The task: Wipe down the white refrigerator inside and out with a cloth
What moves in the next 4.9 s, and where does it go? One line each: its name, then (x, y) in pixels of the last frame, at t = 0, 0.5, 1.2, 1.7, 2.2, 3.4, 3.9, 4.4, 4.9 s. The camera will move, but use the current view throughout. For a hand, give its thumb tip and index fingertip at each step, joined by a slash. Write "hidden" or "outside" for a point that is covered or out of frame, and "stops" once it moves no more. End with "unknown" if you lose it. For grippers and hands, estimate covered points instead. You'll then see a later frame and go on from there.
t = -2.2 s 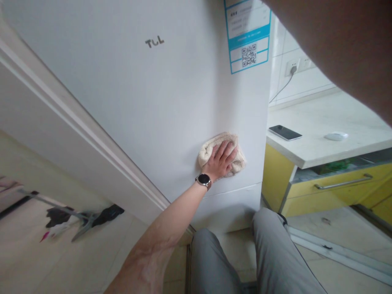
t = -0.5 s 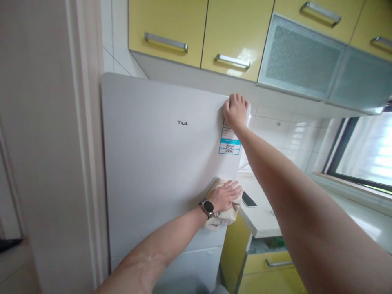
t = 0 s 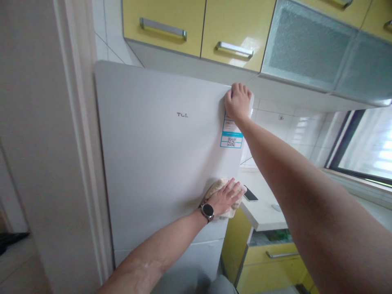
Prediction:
beige cloth: (223, 199) (222, 199) (232, 146) (229, 165) (225, 178) stops
left hand: (231, 201)/(244, 190) (232, 199)/(235, 198) (237, 146)/(245, 133) (236, 164)/(242, 153) (233, 179)/(238, 168) (231, 182)/(236, 170) stops

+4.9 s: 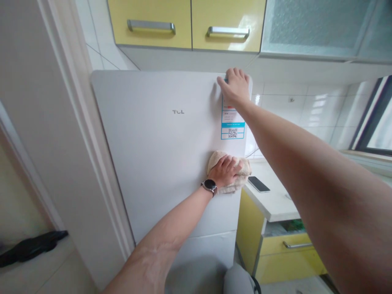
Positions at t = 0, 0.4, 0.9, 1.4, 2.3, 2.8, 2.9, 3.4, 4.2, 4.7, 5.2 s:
beige cloth: (229, 172) (230, 173) (229, 177) (227, 197) (182, 175) (189, 85) (195, 86) (236, 97) (233, 161) (188, 95) (135, 85)
left hand: (237, 174)/(242, 163) (238, 175)/(242, 164) (238, 179)/(242, 167) (233, 197)/(238, 188) (176, 167)/(183, 158) (188, 64)/(187, 53) (196, 64)/(195, 59) (246, 90)/(252, 70) (240, 156)/(248, 150) (185, 78)/(189, 66) (114, 61)/(114, 68)
right hand: (217, 75)/(221, 82) (217, 73)/(221, 79) (219, 77)/(222, 81) (220, 78)/(224, 82) (221, 78)/(222, 82) (240, 81)/(235, 78) (252, 81)/(245, 84) (294, 66)/(281, 76) (227, 75)/(225, 80) (229, 75)/(228, 83) (227, 78)/(227, 82)

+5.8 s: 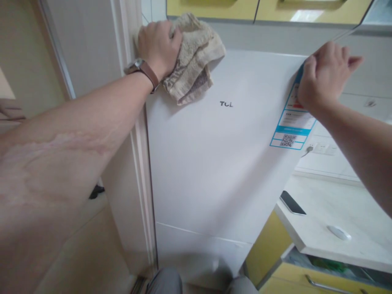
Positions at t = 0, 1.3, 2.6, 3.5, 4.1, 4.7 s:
beige cloth: (190, 59) (174, 197) (195, 93) (219, 95) (244, 140) (255, 211)
left hand: (177, 30)/(168, 38) (171, 197)/(172, 186) (201, 76)/(189, 56) (232, 103)/(234, 59) (254, 149)/(266, 121) (266, 224)/(284, 216)

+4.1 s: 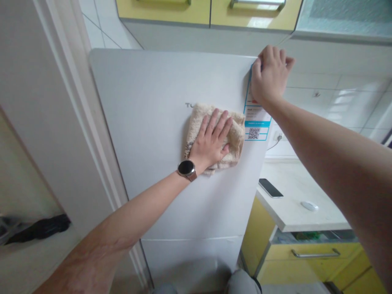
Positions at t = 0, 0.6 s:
beige cloth: (216, 139) (239, 204)
left hand: (226, 146)/(231, 118) (250, 215)/(264, 203)

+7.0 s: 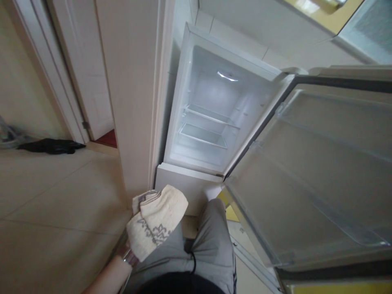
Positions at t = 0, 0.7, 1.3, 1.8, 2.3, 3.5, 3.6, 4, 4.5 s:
beige cloth: hidden hidden (241, 205) (247, 213) (235, 200) (237, 201) stops
white refrigerator door: (318, 176) (318, 176) (329, 158) (333, 163) (329, 168) (327, 169) stops

